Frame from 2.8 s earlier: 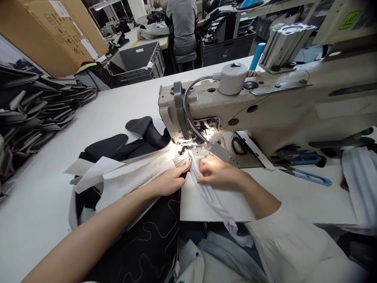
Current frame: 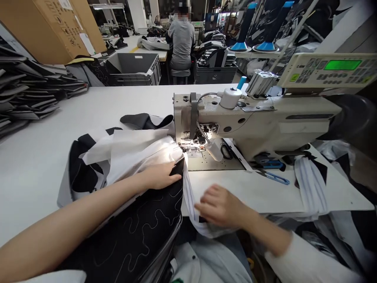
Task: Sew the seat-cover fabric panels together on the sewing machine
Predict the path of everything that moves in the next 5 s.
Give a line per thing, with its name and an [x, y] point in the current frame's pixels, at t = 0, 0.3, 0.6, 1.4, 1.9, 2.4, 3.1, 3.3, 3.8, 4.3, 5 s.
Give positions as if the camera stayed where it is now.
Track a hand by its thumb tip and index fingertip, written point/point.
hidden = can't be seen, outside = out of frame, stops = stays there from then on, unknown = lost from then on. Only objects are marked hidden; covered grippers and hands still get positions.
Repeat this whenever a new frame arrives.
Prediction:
black seat-cover panel with orange stripe and white lining: [130, 181] [133, 178] [133, 176] [133, 170] [121, 171] [134, 176] [144, 177] [145, 172] [146, 169] [147, 167] [147, 165]
white fabric strip with blue stripes: [190, 200] [194, 199] [192, 197] [195, 188] [210, 215] [213, 202] [199, 199] [197, 194] [200, 195] [203, 193] [201, 195]
left hand: [181, 172]/[176, 166] [189, 177]/[187, 164] [181, 175]/[184, 167] [184, 163]/[181, 160] [167, 185]/[171, 177] [179, 175]/[180, 173] [187, 175]/[191, 162] [187, 174]/[186, 157] [184, 163]/[186, 152] [182, 164]/[185, 157] [179, 166]/[183, 161]
right hand: [204, 207]/[198, 204] [192, 156]/[189, 157] [193, 156]/[187, 155] [192, 176]/[190, 180] [175, 195]/[163, 189] [190, 173]/[185, 169] [195, 159]/[189, 155] [188, 161]/[184, 157] [190, 163]/[190, 160] [191, 155]/[191, 158] [186, 158]/[183, 159]

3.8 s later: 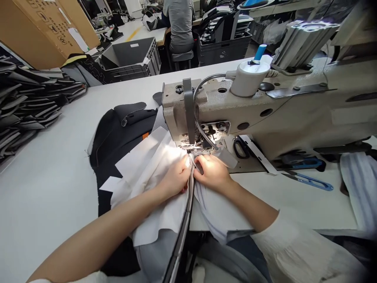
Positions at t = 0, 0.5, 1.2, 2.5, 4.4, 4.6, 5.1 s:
black seat-cover panel with orange stripe and white lining: [144, 179] [145, 177] [145, 174] [145, 173] [147, 166] [147, 165] [118, 195]
white fabric strip with blue stripes: [209, 206] [213, 203] [211, 206] [211, 204] [210, 205] [213, 207] [205, 229]
left hand: [188, 170]/[190, 154] [186, 170]/[189, 161] [182, 172]/[188, 166] [182, 168]/[187, 165] [182, 159]/[183, 161] [182, 157]/[180, 162] [158, 186]/[165, 178]
right hand: [195, 167]/[196, 163] [197, 157]/[197, 161] [190, 161]/[188, 162] [193, 158]/[190, 159] [196, 166]/[190, 159] [196, 168]/[191, 160] [189, 196]/[182, 186]

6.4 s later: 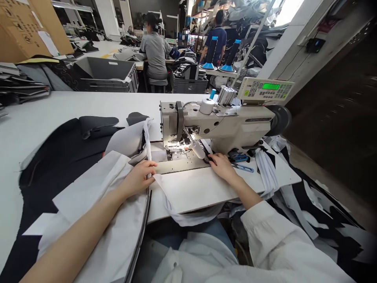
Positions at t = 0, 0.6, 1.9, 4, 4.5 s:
black seat-cover panel with orange stripe and white lining: [88, 193] [90, 195] [86, 195] outside [67, 138]
white fabric strip with blue stripes: [176, 214] [176, 216] [160, 214] hidden hidden
black-handled scissors: [207, 157] [206, 158] [168, 184] [213, 150] [213, 150]
left hand: [153, 176]/[153, 180] [154, 175]/[151, 179] [148, 169]/[147, 172] [85, 143]/[88, 145] [60, 187]/[71, 181]
right hand: [211, 162]/[208, 156] [207, 160]/[206, 156] [167, 187]/[162, 178] [159, 183]/[151, 186] [162, 181]/[154, 186]

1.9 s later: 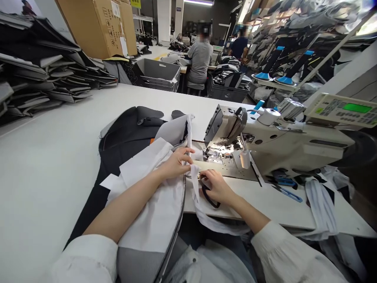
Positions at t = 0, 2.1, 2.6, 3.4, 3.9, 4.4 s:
black seat-cover panel with orange stripe and white lining: [144, 173] [97, 123] [134, 124] [88, 203] [98, 217] [138, 183]
black-handled scissors: [206, 187] [254, 167] stops
left hand: [194, 167]/[192, 169] [147, 131]/[147, 133] [123, 161]/[129, 158] [150, 151]/[143, 142] [157, 193]/[159, 178] [174, 174]/[173, 158]
right hand: [203, 189]/[200, 179] [197, 183]/[190, 183] [200, 182]/[193, 184] outside/[125, 272] [177, 200]/[167, 189] [178, 155]/[182, 149]

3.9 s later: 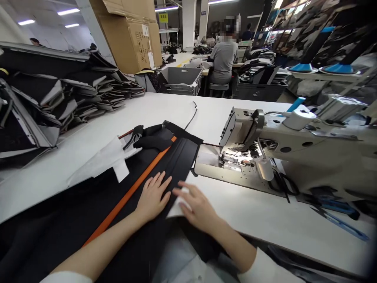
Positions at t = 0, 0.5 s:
black seat-cover panel with orange stripe and white lining: [118, 204] [152, 181]
left hand: [167, 192]/[171, 179] [185, 177]/[186, 161]
right hand: [183, 203]/[175, 190] [190, 158]/[196, 152]

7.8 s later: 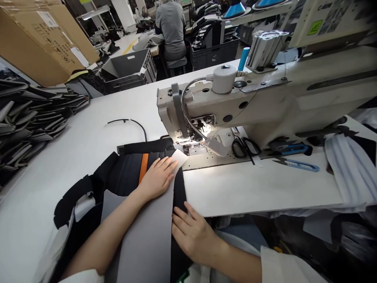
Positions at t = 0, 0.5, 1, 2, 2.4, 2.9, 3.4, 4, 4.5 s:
black seat-cover panel with orange stripe and white lining: [127, 185] [132, 181] [138, 177] [142, 173] [140, 174] [139, 174] [146, 163] [146, 162] [149, 161]
grey and black fabric panel: [144, 228] [155, 234] [157, 230] [163, 223] [162, 226] [163, 225] [167, 214] [166, 210] [171, 209]
left hand: [174, 175]/[179, 164] [182, 160]/[180, 157] [186, 165]/[184, 157] [188, 159]/[188, 152] [188, 163]/[188, 154] [183, 165]/[185, 165] [183, 162]/[186, 152] [181, 157]/[184, 149] [186, 160]/[186, 154]
right hand: [177, 231]/[170, 224] [183, 238]/[175, 233] [185, 239]/[178, 232] [189, 229]/[182, 222] [189, 232]/[182, 227] [189, 235]/[182, 230] [194, 204]/[195, 198] [189, 158]/[190, 161] [196, 170]/[196, 166]

